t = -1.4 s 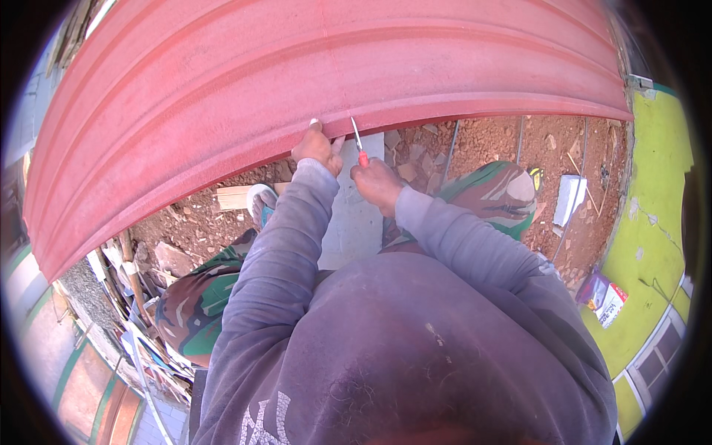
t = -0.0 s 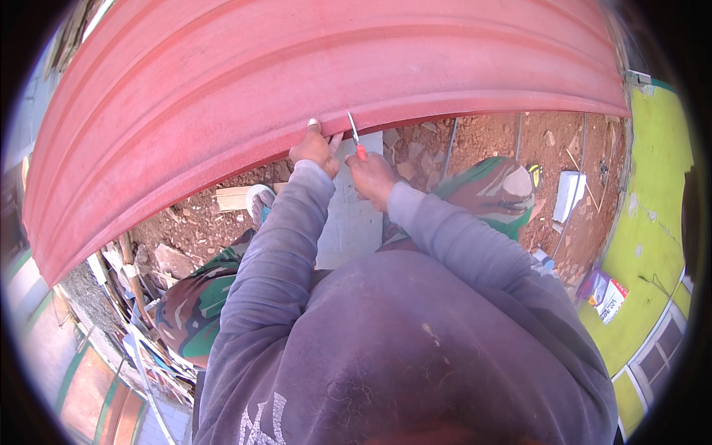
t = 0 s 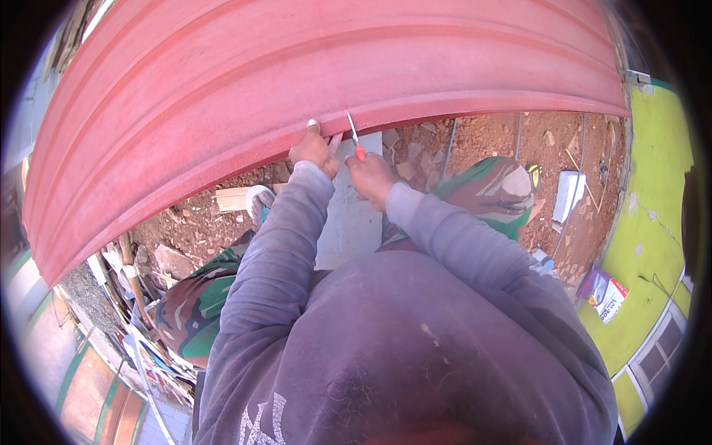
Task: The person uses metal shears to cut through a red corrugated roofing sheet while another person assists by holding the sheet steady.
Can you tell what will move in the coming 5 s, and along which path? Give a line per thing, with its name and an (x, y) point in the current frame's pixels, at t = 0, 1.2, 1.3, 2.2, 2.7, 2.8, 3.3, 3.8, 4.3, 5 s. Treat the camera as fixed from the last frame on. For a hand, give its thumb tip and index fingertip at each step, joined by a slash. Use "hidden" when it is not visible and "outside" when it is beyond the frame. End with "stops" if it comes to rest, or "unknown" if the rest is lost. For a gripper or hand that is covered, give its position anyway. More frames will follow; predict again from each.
red-handled metal shears: (358, 147) (358, 143) (353, 144) (355, 143) (354, 137) (356, 138) (360, 133) (359, 129) (360, 137) (362, 131)
red corrugated roofing sheet: (320, 56) (328, 49) (322, 47) (324, 47) (323, 42) (325, 42) (330, 36) (332, 36) (335, 35) (332, 29)
left hand: (314, 122)/(313, 129) (318, 126)/(323, 130) (312, 125)/(317, 130) (331, 145)/(316, 121) (326, 134)/(327, 123) (328, 134)/(329, 124) (330, 132)/(331, 118) (329, 133)/(331, 123) (332, 132)/(334, 125) (334, 129)/(334, 120)
right hand: (348, 159)/(352, 173) (341, 162)/(344, 168) (337, 161)/(335, 166) (343, 165)/(345, 171) (342, 151)/(341, 159) (338, 160)/(340, 165) (347, 151)/(345, 155) (346, 149)/(348, 155) (347, 169)/(350, 169) (343, 159)/(344, 155)

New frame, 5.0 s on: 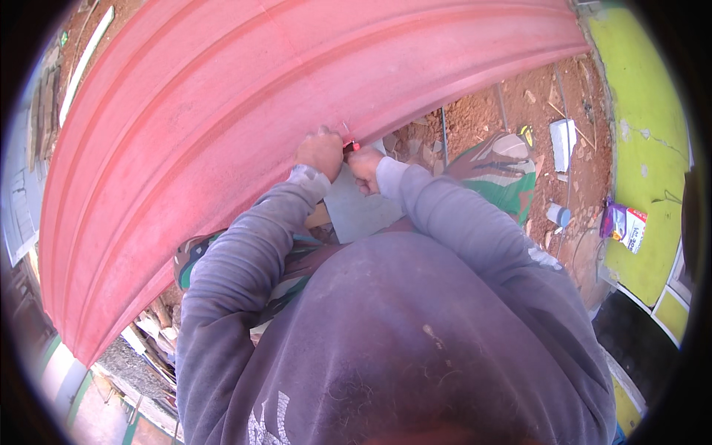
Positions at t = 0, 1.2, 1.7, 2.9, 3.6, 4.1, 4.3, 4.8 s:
left hand: (331, 152)/(329, 143) (332, 151)/(328, 143) (331, 154)/(327, 143) (327, 149)/(325, 142) (327, 146)/(325, 142) (320, 143)/(319, 139) (321, 143)/(320, 139) (316, 140)/(315, 135)
right hand: (347, 176)/(346, 172) (346, 163)/(351, 169) (346, 156)/(350, 170) (347, 160)/(352, 171) (350, 164)/(355, 171) (349, 166)/(352, 168) (351, 164)/(354, 163) (352, 151)/(358, 159)

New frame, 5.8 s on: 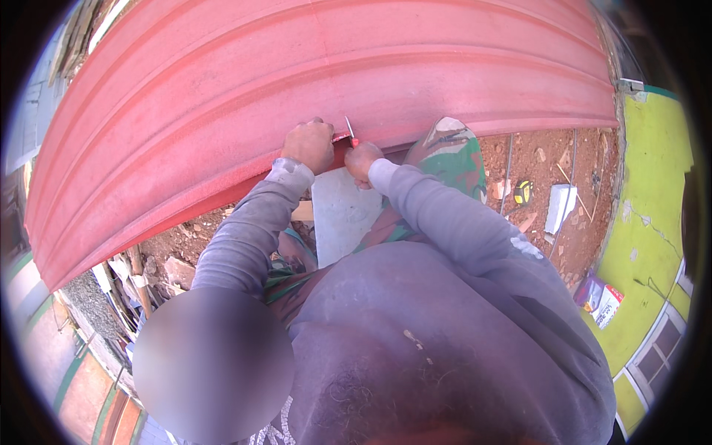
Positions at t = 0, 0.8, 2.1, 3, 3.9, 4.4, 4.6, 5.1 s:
red-handled metal shears: (355, 141) (352, 133) (351, 123) (347, 113) stops
red corrugated roofing sheet: (327, 62) (326, 60) (326, 56) (323, 56) (322, 53) (320, 52) (317, 50) (323, 44)
left hand: (325, 142)/(325, 137) (323, 140)/(323, 135) (323, 130)/(322, 126) (318, 127)/(318, 123) (316, 125)/(317, 119) (318, 126)/(319, 120) (314, 124)/(315, 118) (311, 114)/(314, 109)
right hand: (349, 160)/(352, 168) (345, 148)/(345, 160) (342, 137)/(347, 146) (342, 125)/(340, 138) (341, 120)/(339, 134) (336, 117)/(337, 129) stops

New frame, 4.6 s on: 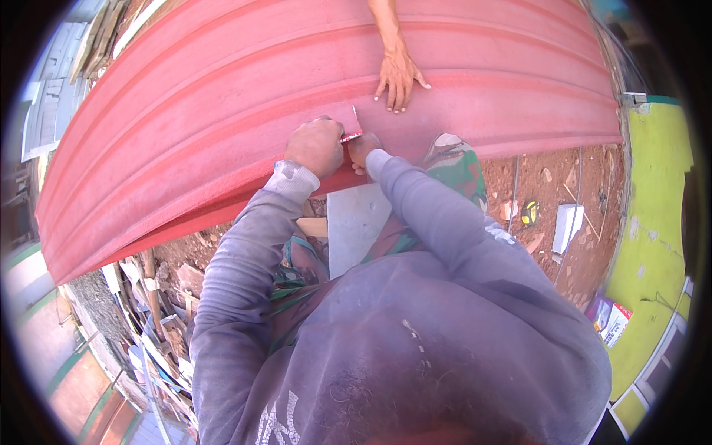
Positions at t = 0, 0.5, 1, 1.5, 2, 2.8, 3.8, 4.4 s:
red corrugated roofing sheet: (338, 76) (344, 70) stops
left hand: (334, 144)/(334, 139) (331, 134)/(334, 129) (333, 137)/(335, 129) (332, 139)/(335, 131) (335, 139)/(334, 137) (332, 137)/(334, 130) (330, 134)/(332, 126) (330, 132)/(333, 124)
right hand: (351, 138)/(350, 153) (352, 137)/(351, 154) (349, 132)/(350, 145) (350, 133)/(352, 144) (354, 134)/(357, 145) (352, 130)/(355, 143) (351, 123)/(356, 135) (354, 126)/(359, 141)

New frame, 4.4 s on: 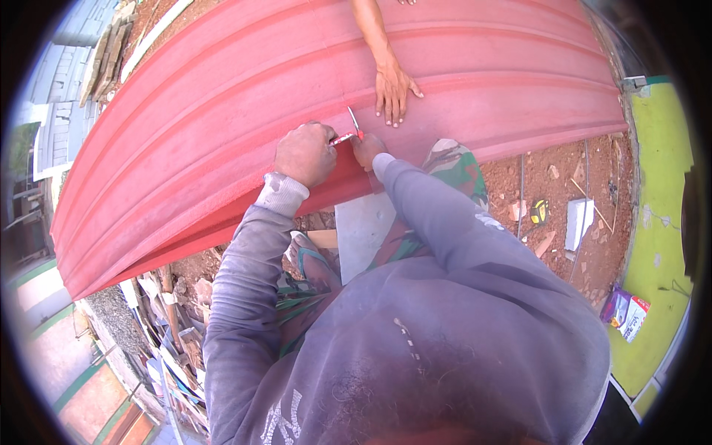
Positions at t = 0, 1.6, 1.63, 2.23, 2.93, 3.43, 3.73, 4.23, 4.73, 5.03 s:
red-handled metal shears: (359, 133) (358, 126) (361, 124) (357, 124) (377, 118) (387, 126) (395, 111) (370, 128) (353, 126) (356, 105)
left hand: (328, 147)/(331, 139) (329, 149)/(331, 140) (332, 148)/(334, 139) (328, 149)/(332, 140) (338, 162)/(337, 152) (338, 160)/(336, 155) (322, 133)/(319, 125) (323, 146)/(324, 134) (326, 142)/(328, 134) (338, 146)/(338, 139)
right hand: (356, 138)/(363, 153) (350, 140)/(356, 146) (353, 138)/(358, 145) (347, 135)/(354, 144) (369, 130)/(372, 139) (385, 145)/(386, 143) (382, 131)/(385, 133) (362, 139)/(360, 147) (342, 136)/(343, 142) (342, 141)/(348, 137)

